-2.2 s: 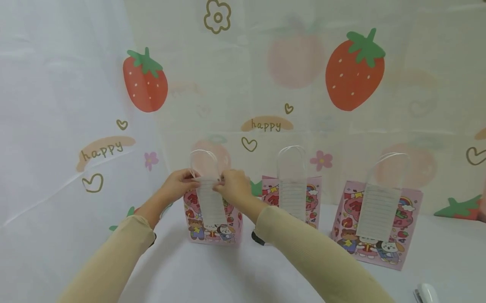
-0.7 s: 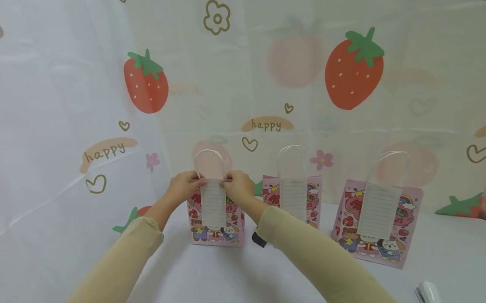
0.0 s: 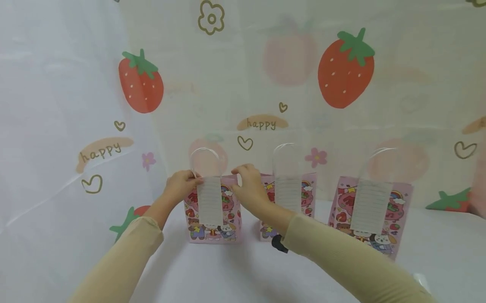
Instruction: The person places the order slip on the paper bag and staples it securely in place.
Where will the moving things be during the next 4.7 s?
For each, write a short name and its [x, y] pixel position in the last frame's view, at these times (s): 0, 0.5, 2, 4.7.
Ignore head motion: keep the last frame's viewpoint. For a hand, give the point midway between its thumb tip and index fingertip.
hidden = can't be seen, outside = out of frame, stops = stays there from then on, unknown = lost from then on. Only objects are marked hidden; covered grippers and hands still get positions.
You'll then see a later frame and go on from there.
right hand: [230, 178] [280, 177] [388, 206] unknown

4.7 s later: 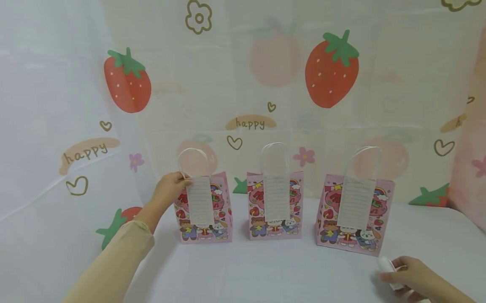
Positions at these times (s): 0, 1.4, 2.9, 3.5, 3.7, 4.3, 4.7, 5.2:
white stapler: hidden [362, 243] [322, 222] [296, 213] [289, 208] [273, 203] [262, 194] [245, 188]

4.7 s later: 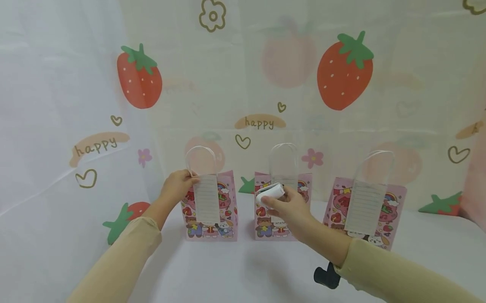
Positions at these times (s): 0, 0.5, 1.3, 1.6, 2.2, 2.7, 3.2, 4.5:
white stapler: [270, 194] [254, 187] [232, 179] [224, 178] [209, 174] [203, 174] [204, 177] [251, 162]
right hand: [261, 190] [246, 186] [224, 179] [217, 178] [203, 174] [200, 177] [201, 181] [241, 164]

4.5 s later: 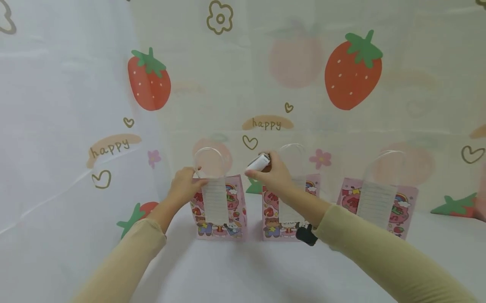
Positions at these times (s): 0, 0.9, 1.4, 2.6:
white stapler: [258, 163] [316, 183] [341, 187] [391, 219]
left hand: [204, 173] [190, 182] [189, 192] [194, 205]
right hand: [248, 165] [302, 180] [324, 182] [376, 204]

